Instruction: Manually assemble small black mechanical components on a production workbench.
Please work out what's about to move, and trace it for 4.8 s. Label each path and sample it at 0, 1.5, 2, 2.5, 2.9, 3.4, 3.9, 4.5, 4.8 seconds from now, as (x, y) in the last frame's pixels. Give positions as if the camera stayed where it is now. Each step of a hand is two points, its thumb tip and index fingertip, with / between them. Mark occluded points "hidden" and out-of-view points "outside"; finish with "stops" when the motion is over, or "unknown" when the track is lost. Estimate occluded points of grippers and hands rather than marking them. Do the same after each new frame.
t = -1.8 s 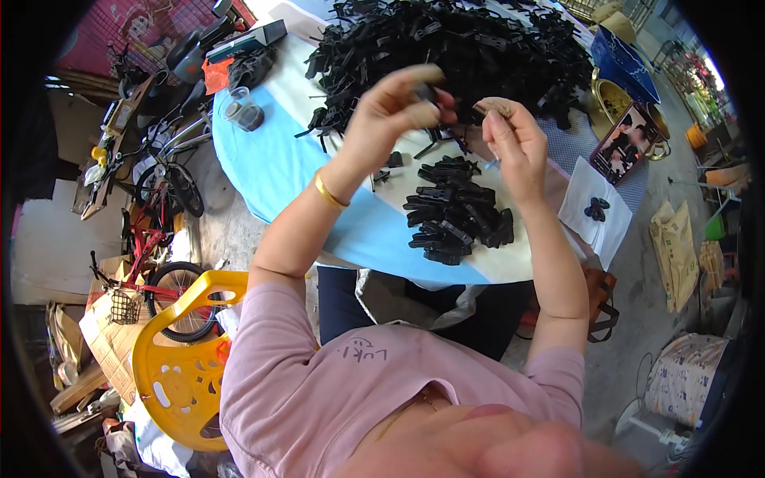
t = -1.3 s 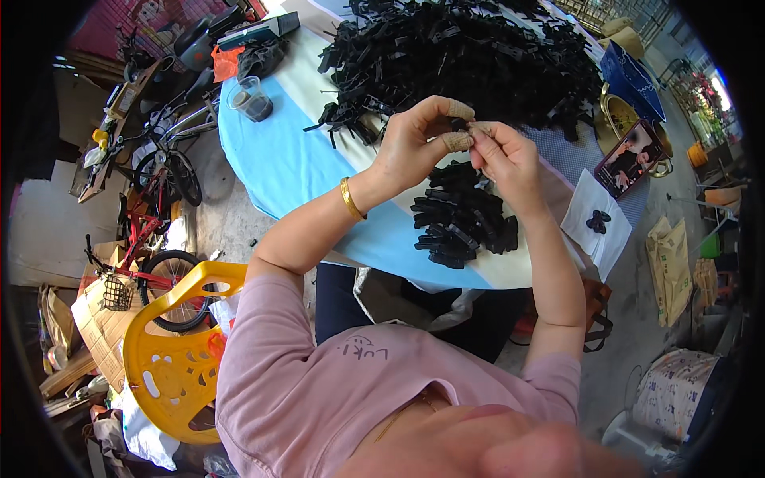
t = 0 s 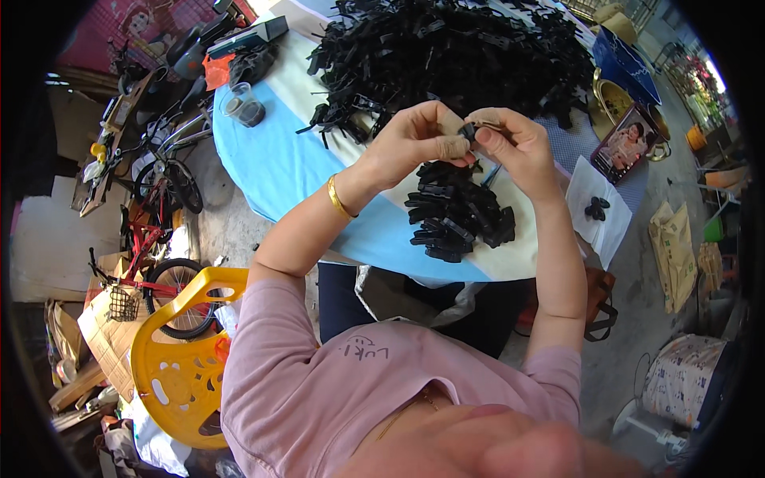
small black plastic part: hidden hidden (433, 102) (447, 115) (451, 116) (475, 133) (471, 137) (460, 117) (459, 127)
thin metal blade tool: (489, 125) hidden (456, 136) (461, 119) (480, 119) (506, 118) (491, 128) (471, 123) hidden
left hand: (465, 145)/(460, 136) (469, 174)/(473, 148) (443, 119)/(451, 86) (456, 131)/(456, 102) (458, 131)/(458, 103) (457, 147)/(460, 100) (462, 150)/(461, 139) (460, 137)/(459, 107) (454, 136)/(456, 120)
right hand: (477, 134)/(469, 120) (465, 133)/(468, 128) (456, 140)/(458, 131) (464, 124)/(456, 126) (466, 121)/(460, 124) (483, 131)/(485, 119) (476, 143)/(473, 126) (471, 125)/(470, 126) (466, 128)/(465, 134)

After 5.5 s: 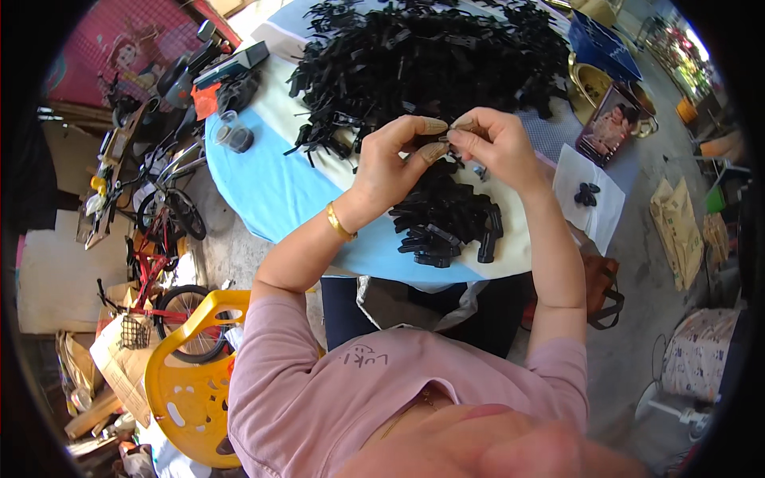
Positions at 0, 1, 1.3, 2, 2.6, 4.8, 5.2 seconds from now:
small black plastic part: hidden (428, 129) (432, 125) (429, 123) (431, 125) (469, 149) (469, 149)
thin metal blade tool: hidden hidden (457, 133) (442, 125) hidden hidden hidden
left hand: (439, 150)/(436, 126) (423, 135)/(437, 113) (427, 130)/(430, 98) (436, 139)/(435, 108) (439, 144)/(428, 100) (409, 140)/(435, 124) (421, 130)/(426, 102)
right hand: (456, 127)/(456, 130) (437, 157)/(440, 145) (439, 145)/(445, 140) (446, 129)/(438, 131) (447, 131)/(444, 127) (464, 116)/(465, 115) (463, 120)/(457, 107)

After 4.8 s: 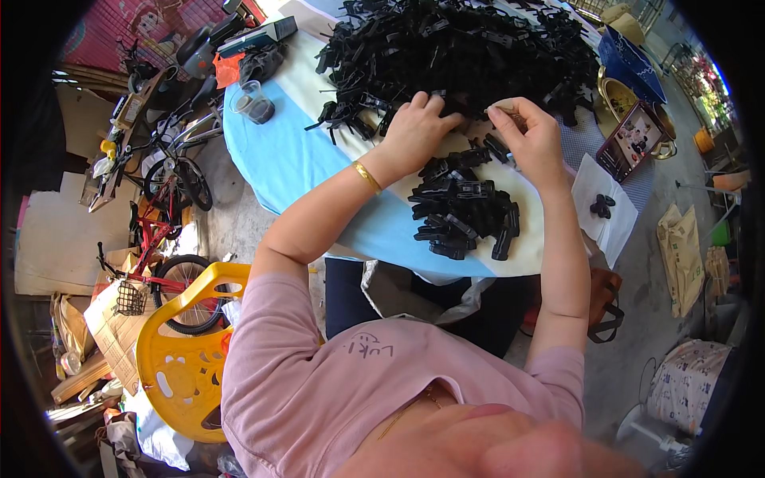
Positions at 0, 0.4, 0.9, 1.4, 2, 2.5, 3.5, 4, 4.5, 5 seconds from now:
small black plastic part: hidden (465, 117) (458, 113) (451, 114) (457, 118) (462, 127) (472, 147) (461, 119) (464, 127) hidden
thin metal blade tool: hidden hidden (481, 126) (490, 118) (470, 122) (477, 127) (492, 139) hidden hidden hidden
left hand: (433, 131)/(460, 118) (448, 122)/(456, 95) (471, 155)/(467, 97) (468, 142)/(465, 101) (465, 141)/(464, 107) (466, 140)/(460, 120) (466, 164)/(466, 150) (467, 135)/(458, 113) (462, 136)/(458, 122) (406, 163)/(428, 129)
right hand: (492, 113)/(493, 112) (490, 117)/(485, 104) (471, 133)/(468, 133) (493, 124)/(479, 116) (473, 128)/(466, 127) (470, 129)/(461, 132) (483, 146)/(472, 133) (476, 129)/(473, 133) (471, 131)/(467, 139) (494, 115)/(488, 119)

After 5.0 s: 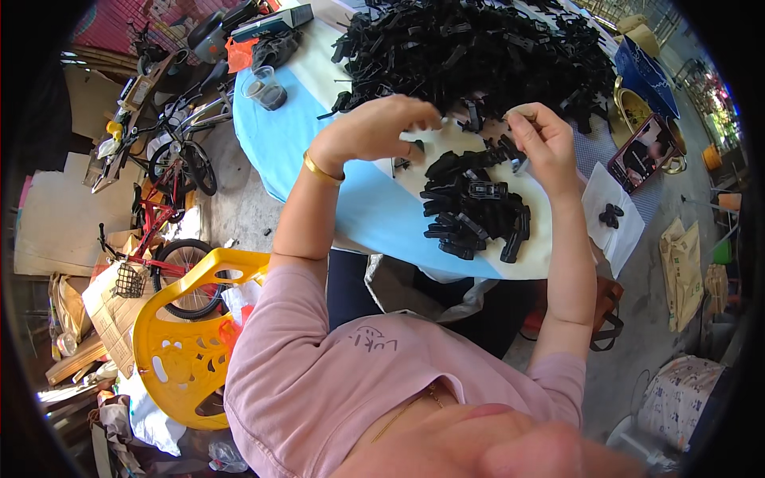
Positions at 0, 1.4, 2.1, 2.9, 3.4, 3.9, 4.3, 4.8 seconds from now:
small black plastic part: hidden (473, 113) (480, 119) (488, 130) (481, 117) (480, 124) hidden hidden
small black plastic part: hidden hidden hidden hidden hidden hidden (463, 99) (486, 79)
thin metal blade tool: hidden (485, 118) (495, 118) (509, 126) (515, 122) (521, 119) (526, 117) (513, 110)
left hand: (419, 157)/(444, 125) (479, 131)/(483, 100) (484, 140)/(478, 87) (479, 141)/(476, 137) (482, 133)/(480, 109) (476, 132)/(475, 119) (462, 117)/(480, 85) (489, 96)/(491, 73)
right hand: (512, 116)/(506, 119) (490, 124)/(480, 124) (482, 134)/(483, 119) (495, 140)/(490, 123) (494, 127)/(491, 129) (488, 130)/(484, 135) (531, 104)/(524, 108) (496, 121)/(506, 103)

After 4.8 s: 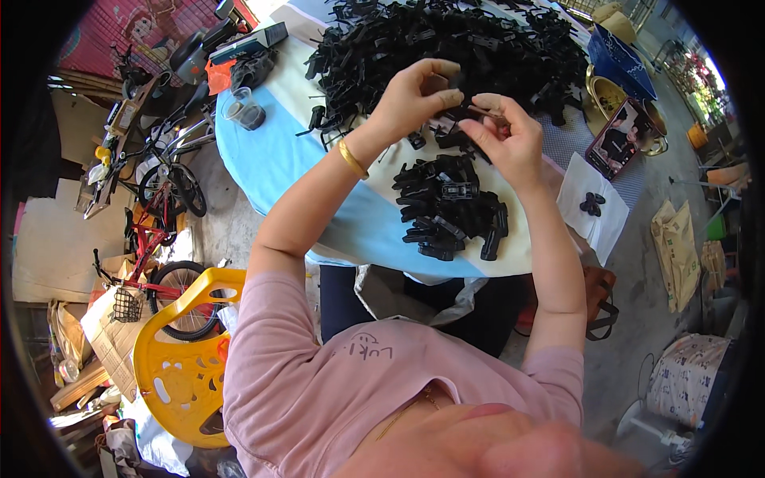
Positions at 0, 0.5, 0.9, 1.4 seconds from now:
small black plastic part: (455, 84) (467, 98) (458, 105) (460, 112)
left hand: (458, 100)/(460, 77) (467, 109)/(470, 81) (463, 126)/(457, 85) (457, 126)/(453, 105)
right hand: (467, 123)/(475, 105) (468, 120)/(472, 116) (477, 118)/(470, 118) (466, 122)/(460, 127)

